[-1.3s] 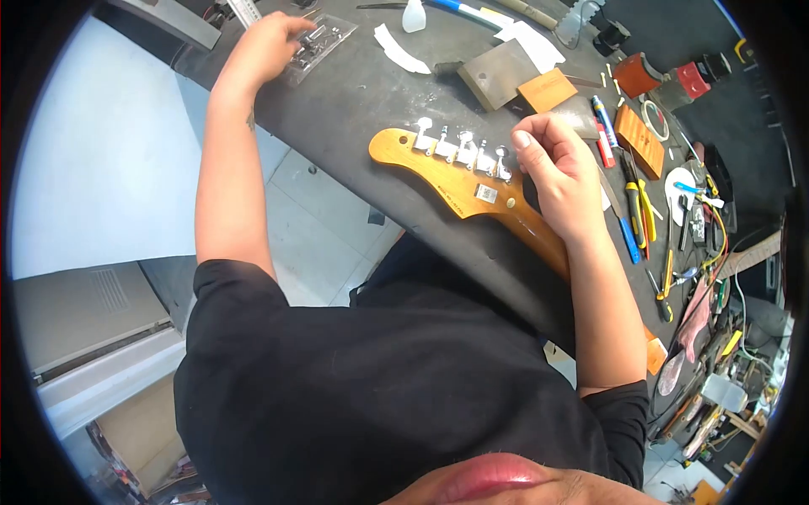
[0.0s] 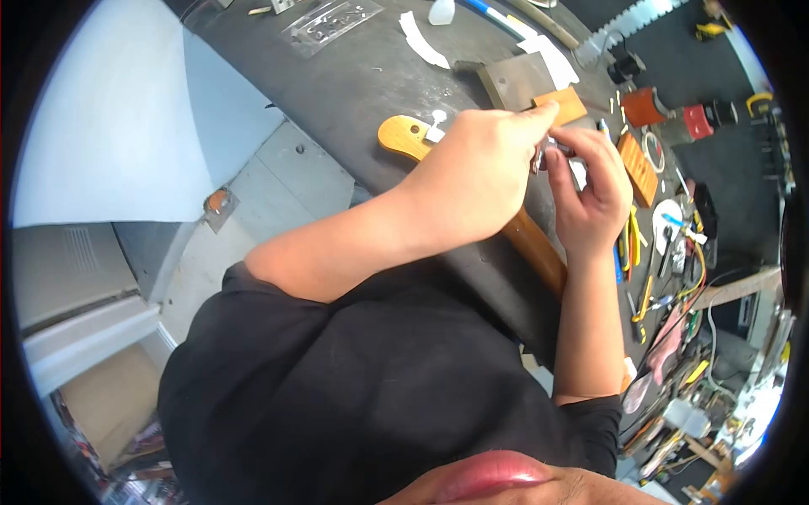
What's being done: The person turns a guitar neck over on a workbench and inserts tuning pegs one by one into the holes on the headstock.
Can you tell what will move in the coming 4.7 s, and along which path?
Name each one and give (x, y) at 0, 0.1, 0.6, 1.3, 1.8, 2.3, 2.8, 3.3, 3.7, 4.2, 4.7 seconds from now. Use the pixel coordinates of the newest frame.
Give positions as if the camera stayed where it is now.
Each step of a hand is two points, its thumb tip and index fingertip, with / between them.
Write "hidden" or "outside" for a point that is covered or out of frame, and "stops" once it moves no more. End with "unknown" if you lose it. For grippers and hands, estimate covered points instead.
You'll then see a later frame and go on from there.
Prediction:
chrome tuning peg: (542, 154) (554, 154) (550, 144) (544, 153) (549, 152) (481, 97) (421, 121) (426, 124) (425, 115) (422, 120) (421, 125)
left hand: (531, 145)/(553, 114) (529, 152)/(553, 124) (546, 162)/(555, 116) (531, 134)/(550, 126) (534, 161)/(545, 126) (456, 89)/(468, 80) (395, 114)/(403, 113) (417, 111)/(432, 96) (417, 117)/(426, 111) (406, 132)/(417, 127) (405, 141)/(419, 133)
right hand: (547, 152)/(556, 133) (545, 159)/(553, 141) (553, 162)/(561, 139) (577, 159)/(575, 130) (561, 158)/(558, 140) (572, 145)/(564, 134) (548, 144)/(535, 145) (540, 147)/(530, 147) (533, 150)/(529, 149) (528, 153)/(526, 151) (512, 160)/(518, 152)

